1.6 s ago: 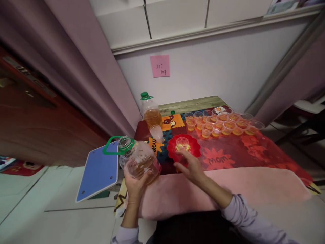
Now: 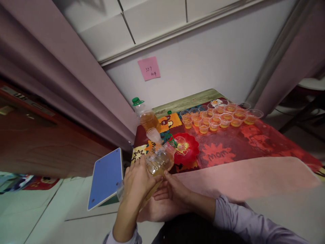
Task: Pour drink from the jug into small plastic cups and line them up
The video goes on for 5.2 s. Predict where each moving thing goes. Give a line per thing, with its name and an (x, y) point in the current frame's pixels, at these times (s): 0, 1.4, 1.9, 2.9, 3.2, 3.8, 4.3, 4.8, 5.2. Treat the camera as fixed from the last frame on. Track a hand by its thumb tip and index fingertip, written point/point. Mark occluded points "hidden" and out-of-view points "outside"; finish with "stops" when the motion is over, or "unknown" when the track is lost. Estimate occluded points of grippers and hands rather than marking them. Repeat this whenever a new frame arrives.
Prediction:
open plastic jug with green handle: (152, 169) (152, 169) (152, 169) (152, 169) (152, 169) (155, 164) (140, 173) stops
small clear plastic cup: (181, 144) (181, 144) (181, 144) (181, 144) (181, 144) (181, 144) (180, 145) (179, 143) (179, 136)
left hand: (157, 175)/(146, 159) (158, 174)/(146, 158) (158, 174)/(147, 156) (158, 173)/(146, 157) (158, 173)/(145, 157) (160, 170)/(145, 153) (148, 181)/(131, 171) stops
right hand: (163, 169)/(155, 181) (163, 166)/(152, 179) (163, 166)/(154, 180) (164, 166)/(154, 182) (163, 166)/(154, 182) (162, 166)/(158, 170) (175, 147)/(177, 134) (176, 146)/(179, 136) (174, 138)/(180, 131)

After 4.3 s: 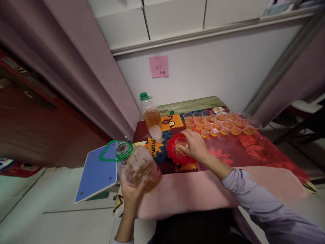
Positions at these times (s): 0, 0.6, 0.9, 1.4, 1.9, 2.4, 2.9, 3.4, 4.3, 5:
open plastic jug with green handle: (139, 168) (138, 170) (138, 170) (138, 169) (139, 169) (141, 169) (141, 170) (139, 169) (146, 161) (151, 166)
small clear plastic cup: (181, 145) (180, 144) (181, 137) (194, 129) (195, 130) stops
small clear plastic cup: hidden hidden hidden hidden hidden (155, 132) (156, 133) (181, 147) stops
left hand: (147, 177)/(129, 166) (147, 177)/(128, 167) (146, 177)/(128, 166) (146, 177)/(127, 167) (147, 178)/(129, 167) (147, 179)/(129, 167) (148, 180)/(130, 167) (147, 178)/(129, 166) (150, 170)/(133, 155) (157, 169)/(145, 150)
right hand: (177, 146)/(180, 134) (177, 146)/(181, 137) (177, 137)/(183, 132) (192, 131)/(197, 124) (188, 132)/(196, 123) (158, 135)/(154, 134) (155, 130)/(156, 129) (184, 149)/(184, 151) (160, 171)/(158, 157) (162, 170)/(156, 164)

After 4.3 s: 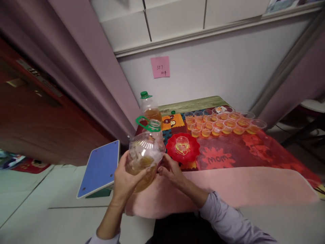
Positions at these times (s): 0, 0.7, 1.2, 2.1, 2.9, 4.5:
open plastic jug with green handle: (144, 157) (149, 163) stops
left hand: (147, 166)/(131, 151) (155, 166)/(144, 147) (157, 166)/(147, 147) (156, 164)/(150, 145) stops
right hand: (157, 167)/(156, 154) (159, 167)/(154, 161) stops

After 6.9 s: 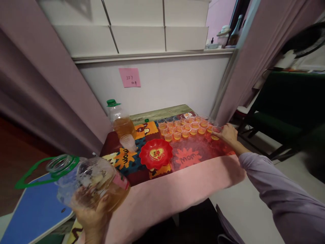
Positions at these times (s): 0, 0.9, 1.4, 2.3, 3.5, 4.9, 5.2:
open plastic jug with green handle: (93, 186) (100, 189) (101, 187) (100, 187) (119, 180) (124, 172) (124, 173)
small clear plastic cup: hidden (126, 146) (128, 145) (159, 151) stops
left hand: (108, 191)/(86, 189) (108, 200)/(86, 193) (108, 202)/(86, 192) (110, 195)/(88, 189) (129, 184)/(114, 165) (133, 171)/(121, 159) (133, 171)/(121, 160)

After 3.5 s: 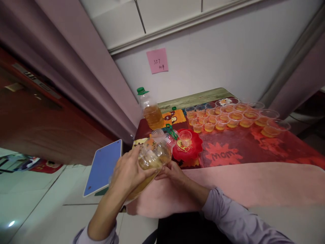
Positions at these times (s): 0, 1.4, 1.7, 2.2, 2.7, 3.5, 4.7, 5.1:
open plastic jug with green handle: (148, 163) (152, 157) (152, 158) (152, 158) (152, 158) (152, 158) (154, 153) (142, 157)
left hand: (157, 168)/(144, 149) (160, 158)/(149, 145) (160, 158)/(149, 145) (160, 158)/(150, 145) (160, 158)/(150, 145) (160, 158)/(150, 143) (160, 159)/(147, 140) (147, 167)/(127, 155)
right hand: (159, 169)/(154, 161) (164, 159)/(158, 158) (164, 159)/(158, 158) (164, 158)/(158, 158) (164, 158)/(157, 157) (164, 159)/(157, 158) (164, 160)/(160, 157) (172, 154)/(169, 163)

